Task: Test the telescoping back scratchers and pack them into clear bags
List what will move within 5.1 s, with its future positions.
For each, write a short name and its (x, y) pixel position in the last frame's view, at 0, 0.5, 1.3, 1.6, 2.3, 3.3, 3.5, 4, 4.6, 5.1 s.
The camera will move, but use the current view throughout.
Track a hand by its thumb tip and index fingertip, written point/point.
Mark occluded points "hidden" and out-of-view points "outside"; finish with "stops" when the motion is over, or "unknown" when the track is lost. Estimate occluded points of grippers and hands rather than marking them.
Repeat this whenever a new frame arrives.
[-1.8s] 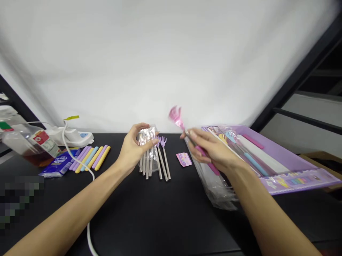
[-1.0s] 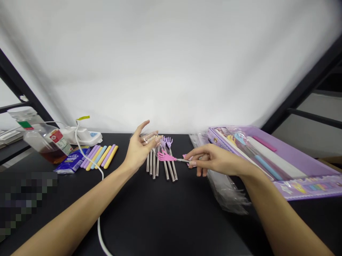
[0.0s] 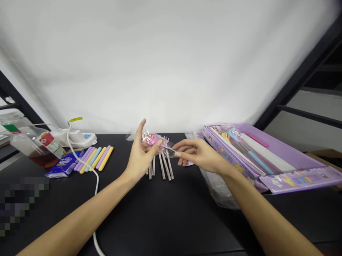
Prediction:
pink back scratcher: (173, 150) (156, 141) (158, 139) (153, 135) (157, 135) (174, 178) (176, 194) (177, 206) (177, 209) (177, 212)
clear plastic bag: (150, 141) (150, 137) (159, 140) (155, 137) (156, 131) (177, 179) (179, 195) (180, 202) (179, 204) (179, 205)
small pink label card: (186, 161) (186, 161) (186, 161) (186, 161) (186, 161) (186, 161) (186, 161) (186, 159) (187, 153) (184, 140)
left hand: (164, 142)/(146, 122) (161, 140)/(154, 129) (172, 152)/(169, 145) (166, 145)/(163, 141) (173, 162)/(169, 143) (163, 147)/(155, 125) (168, 158)/(161, 126) (173, 167)/(168, 131) (174, 170)/(171, 135) (176, 174)/(173, 136)
right hand: (173, 154)/(173, 151) (182, 157)/(185, 154) (175, 156)/(175, 156) (183, 162)/(179, 158) (173, 157)/(176, 157) (191, 194)/(194, 189) (187, 167)/(182, 150) (188, 167)/(180, 150) (187, 158)/(181, 143) (186, 140)/(183, 133)

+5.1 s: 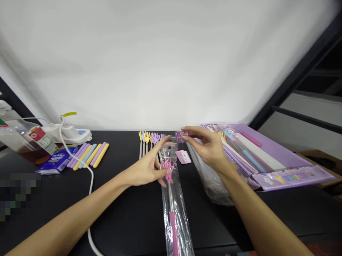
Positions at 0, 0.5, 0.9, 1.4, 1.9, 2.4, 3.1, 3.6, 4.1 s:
pink back scratcher: (172, 209) (172, 211) (174, 212) (174, 209) (170, 211) (170, 212) (221, 153) (248, 147) hidden
clear plastic bag: (175, 202) (174, 203) (176, 203) (177, 201) (176, 204) (177, 206) (213, 151) (242, 148) (247, 149)
small pink label card: (182, 137) (176, 144) (174, 146) (166, 146) (161, 149) (156, 153) (200, 103) (249, 116) hidden
left hand: (173, 172)/(170, 134) (174, 173)/(168, 136) (175, 173)/(170, 137) (174, 170)/(169, 131) (173, 171)/(158, 126) (172, 169)/(169, 138) (198, 119)/(183, 103) (230, 135)/(230, 133) (176, 128)/(178, 129)
right hand: (183, 137)/(180, 131) (180, 141)/(174, 135) (177, 144)/(174, 140) (173, 150)/(174, 139) (173, 146)/(177, 140) (176, 142)/(183, 136) (215, 146)/(216, 139) (241, 144)/(240, 143) (200, 136)/(200, 136)

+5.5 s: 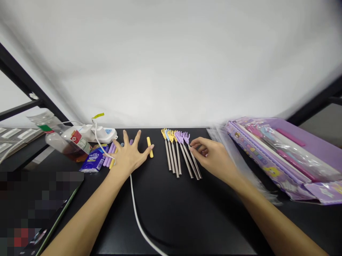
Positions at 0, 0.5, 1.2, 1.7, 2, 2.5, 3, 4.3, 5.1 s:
bunch of pastel handle grips: (116, 154) (128, 154) (135, 157) (139, 155) (143, 156) (148, 150) (150, 157) stops
yellow handle grip: (150, 147) (154, 150) (157, 150) (163, 149) (163, 149) (162, 146) (162, 147) stops
left hand: (152, 144)/(139, 131) (157, 147)/(148, 134) (162, 150)/(155, 139) (157, 143)/(155, 135) (137, 171)/(147, 142) (147, 158)/(149, 141) (157, 158)/(151, 146) (151, 149)/(149, 151) (158, 153)/(153, 143)
right hand: (193, 149)/(190, 148) (192, 149)/(190, 148) (191, 150)/(189, 148) (191, 149)/(188, 149) (171, 157)/(165, 152) (161, 161)/(158, 158) (159, 157)/(158, 157) (155, 168)/(158, 154) (163, 151)/(162, 154)

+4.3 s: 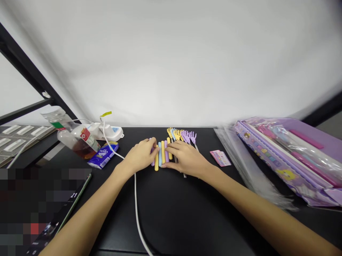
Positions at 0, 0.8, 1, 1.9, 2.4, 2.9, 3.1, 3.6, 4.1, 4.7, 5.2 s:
yellow handle grip: (169, 149) (168, 148) (167, 148) (170, 146) (180, 145) (177, 145) (175, 147) (178, 147) (178, 143) (166, 143) (171, 143)
left hand: (158, 147)/(155, 150) (164, 152)/(160, 141) (164, 153)/(160, 142) (161, 152)/(158, 142) (162, 141)/(163, 142) (174, 151)/(174, 150) (172, 151)/(172, 149) (175, 152)/(176, 146) (178, 145)/(177, 145) (168, 143)/(168, 144) (173, 146)/(172, 145)
right hand: (162, 167)/(164, 153) (170, 150)/(169, 153) (168, 149)/(168, 147) (170, 148)/(170, 140) (180, 141)/(179, 132) (184, 140)/(181, 138) (185, 141)/(183, 139) (186, 147)/(187, 143) (204, 152)/(204, 150) (184, 151)/(184, 149) (186, 151)/(189, 146)

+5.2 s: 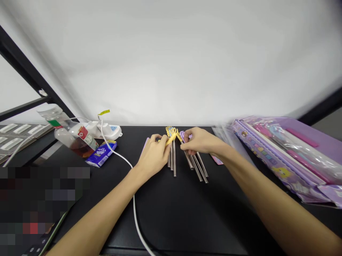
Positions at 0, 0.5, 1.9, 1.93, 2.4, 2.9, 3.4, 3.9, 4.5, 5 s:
yellow handle grip: (169, 142) (171, 142) (171, 147) (171, 147) (172, 149) (173, 150) (173, 151) (171, 145) (174, 155) (186, 142)
yellow-claw metal back scratcher: (185, 151) (209, 153) (224, 139) (224, 139) (222, 139) (225, 142) (227, 141) (221, 135) (234, 138) (234, 131)
left hand: (171, 144)/(170, 144) (172, 146)/(172, 146) (180, 148)/(180, 144) (180, 148)/(180, 144) (181, 149)/(180, 146) (183, 152)/(180, 149) (184, 152)/(182, 151) (179, 148)/(177, 146) (199, 147)/(195, 159) (188, 147)/(191, 139)
right hand: (184, 149)/(187, 144) (202, 151)/(203, 144) (219, 124)/(212, 136) (219, 124)/(212, 136) (213, 128)/(207, 138) (213, 135)/(208, 141) (213, 136)/(209, 141) (215, 127)/(212, 133) (222, 132)/(215, 137) (230, 127)/(225, 130)

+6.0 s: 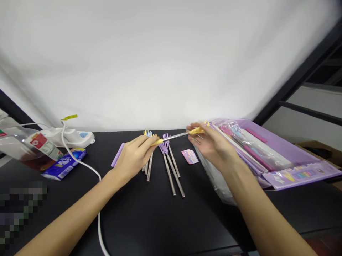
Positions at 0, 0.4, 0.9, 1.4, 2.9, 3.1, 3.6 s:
yellow handle grip: (153, 144) (158, 149) (158, 155) (162, 148) (161, 148) (164, 151) (167, 155)
yellow-claw metal back scratcher: (187, 133) (193, 139) (192, 141) (192, 138) (188, 138) (190, 142) (195, 144)
left hand: (157, 146)/(159, 140) (162, 151)/(164, 142) (172, 152)/(174, 161) (165, 150)/(169, 141) (167, 150)/(165, 147) (168, 152)/(166, 148) (179, 152)/(179, 159)
right hand: (202, 121)/(198, 123) (225, 111)/(220, 131) (208, 111)/(215, 134) (211, 113)/(205, 132) (203, 114)/(202, 130) (208, 119)/(207, 133) (212, 117)/(213, 134)

